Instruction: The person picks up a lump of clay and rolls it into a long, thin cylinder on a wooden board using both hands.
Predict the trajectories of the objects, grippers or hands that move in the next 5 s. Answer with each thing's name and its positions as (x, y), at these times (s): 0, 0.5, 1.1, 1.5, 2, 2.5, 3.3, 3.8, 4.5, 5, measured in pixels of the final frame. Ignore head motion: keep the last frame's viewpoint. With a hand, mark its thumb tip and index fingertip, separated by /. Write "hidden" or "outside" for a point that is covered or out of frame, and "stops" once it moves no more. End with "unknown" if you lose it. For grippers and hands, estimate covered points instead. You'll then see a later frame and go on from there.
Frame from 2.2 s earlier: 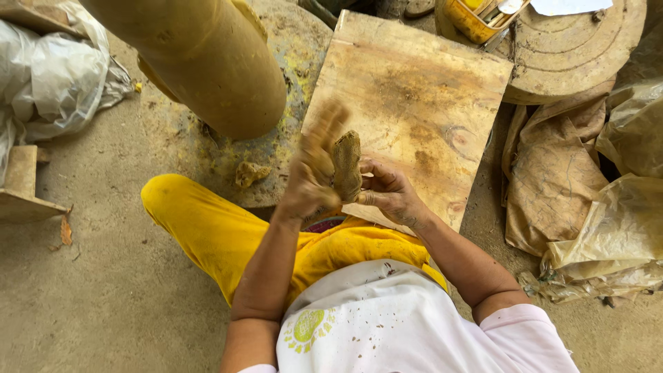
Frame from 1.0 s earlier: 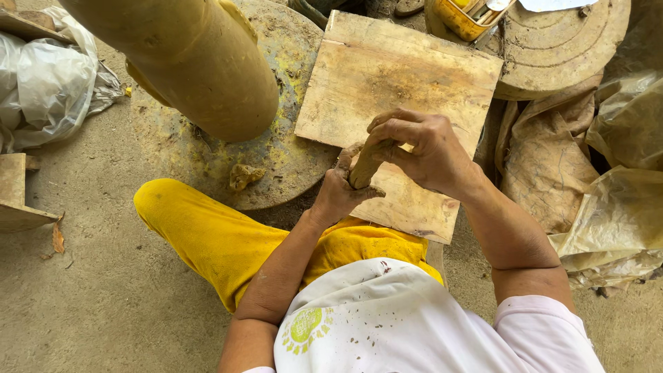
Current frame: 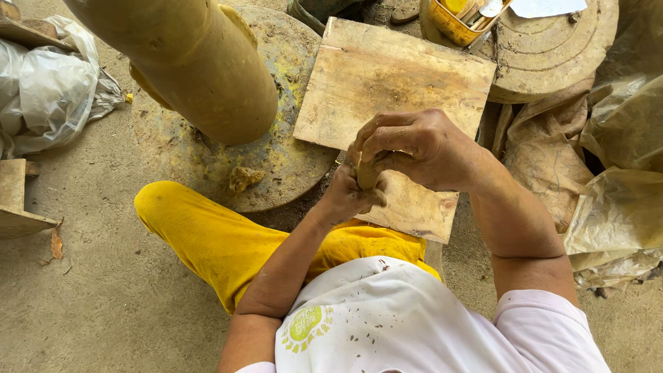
lump of brown clay: (367, 171) (390, 156) (394, 134) (400, 99) (399, 132) (399, 132) (397, 124) (385, 112) (392, 117) (384, 103)
notched wooden board: (390, 123) (390, 123) (394, 104) (390, 101) (380, 113) stops
left hand: (386, 202)/(378, 174) (390, 196)/(385, 152) (354, 176)/(341, 159) (351, 185)/(344, 162) (365, 203)/(360, 191) (318, 156)/(308, 132) stops
right hand: (372, 165)/(364, 159) (409, 135)/(410, 123) (407, 156)/(418, 129) (383, 82)/(399, 56) (384, 180)/(393, 145) (393, 200)/(386, 171) (351, 160)/(364, 128) (333, 133)/(350, 100) (337, 159)/(353, 125) (353, 95)/(373, 62)

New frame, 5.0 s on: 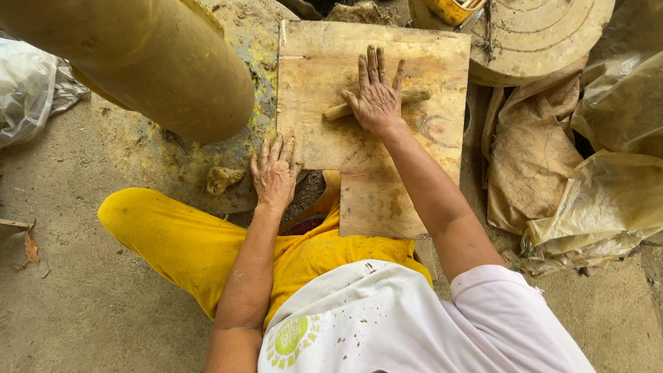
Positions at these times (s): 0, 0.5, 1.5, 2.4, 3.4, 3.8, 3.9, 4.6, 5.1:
lump of brown clay: (376, 105) (385, 123) (384, 112) (392, 125) (382, 109) (387, 134) (390, 135) (387, 136) (379, 120)
right hand: (341, 97)/(363, 58) (373, 135)/(385, 99) (381, 113)/(404, 82) (400, 154)/(426, 119) (332, 117)/(347, 78) (337, 185)/(349, 140) (329, 188)/(341, 142) (314, 190)/(327, 146) (298, 163)/(313, 120)

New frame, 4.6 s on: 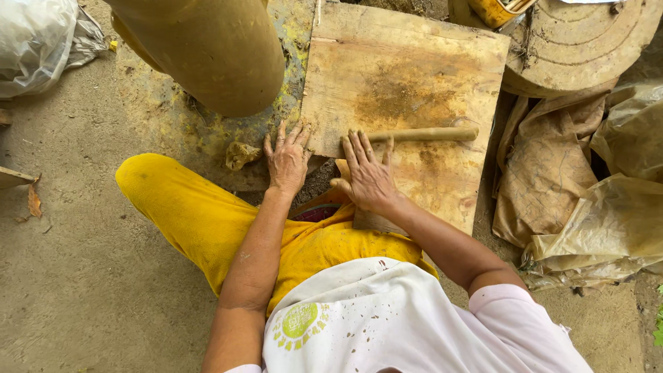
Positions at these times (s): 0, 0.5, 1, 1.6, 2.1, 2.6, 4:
lump of brown clay: (410, 135) (404, 118) (404, 112) (404, 104) (408, 134) (408, 126) (408, 118)
right hand: (329, 179)/(346, 137) (315, 150)/(336, 108) (308, 131)/(330, 92) (336, 106)/(360, 66) (369, 162)/(386, 123) (365, 152)/(388, 110) (319, 161)/(331, 119)

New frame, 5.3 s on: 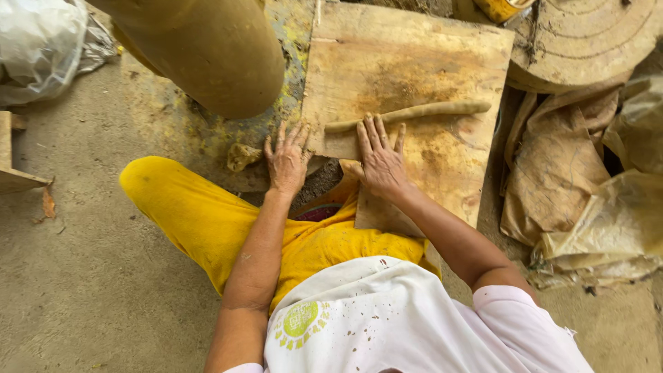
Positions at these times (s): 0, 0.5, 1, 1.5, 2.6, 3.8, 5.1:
lump of brown clay: (406, 114) (406, 103) (410, 124) (409, 132) (407, 107) (408, 129) (408, 118)
left hand: (312, 153)/(307, 128) (310, 152)/(306, 125) (312, 154)/(307, 127) (311, 155)/(307, 128) (310, 154)/(306, 126) (312, 152)/(307, 128) (312, 156)/(281, 117)
right hand: (344, 161)/(364, 119) (359, 114)/(383, 74) (391, 144)/(416, 105) (390, 167)/(415, 124) (362, 117)/(384, 77) (339, 179)/(355, 134) (312, 183)/(320, 137)

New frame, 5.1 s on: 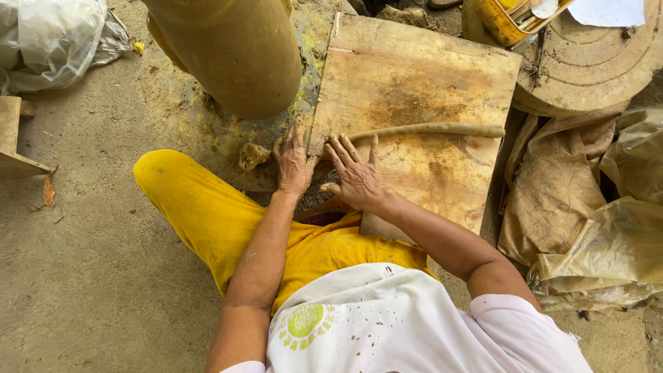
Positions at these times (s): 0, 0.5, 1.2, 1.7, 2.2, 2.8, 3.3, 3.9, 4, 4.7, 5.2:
right hand: (319, 184)/(329, 140) (311, 154)/(322, 116) (308, 149)/(319, 113) (304, 154)/(315, 118) (316, 140)/(332, 100) (327, 152)/(343, 113) (342, 172)/(359, 134) (356, 172)/(376, 134) (362, 165)/(384, 128) (406, 146)/(438, 115) (422, 142)/(448, 112)

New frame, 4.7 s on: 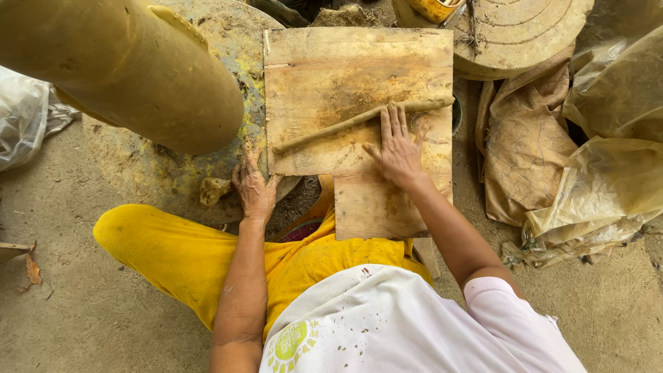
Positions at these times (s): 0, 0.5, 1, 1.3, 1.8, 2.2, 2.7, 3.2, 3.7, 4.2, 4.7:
lump of brown clay: (365, 117) (363, 111) (358, 98) (367, 117) (363, 104) (374, 111) (369, 117) (361, 100) (369, 115) (370, 116) (361, 100)
right hand: (360, 143)/(383, 106) (373, 136)/(391, 100) (377, 87)/(395, 53) (399, 141)/(416, 102) (392, 106)/(411, 70) (386, 130)/(403, 88) (385, 151)/(402, 109) (359, 108)/(376, 67) (364, 142)/(380, 99) (366, 155)/(381, 113) (345, 117)/(362, 77)

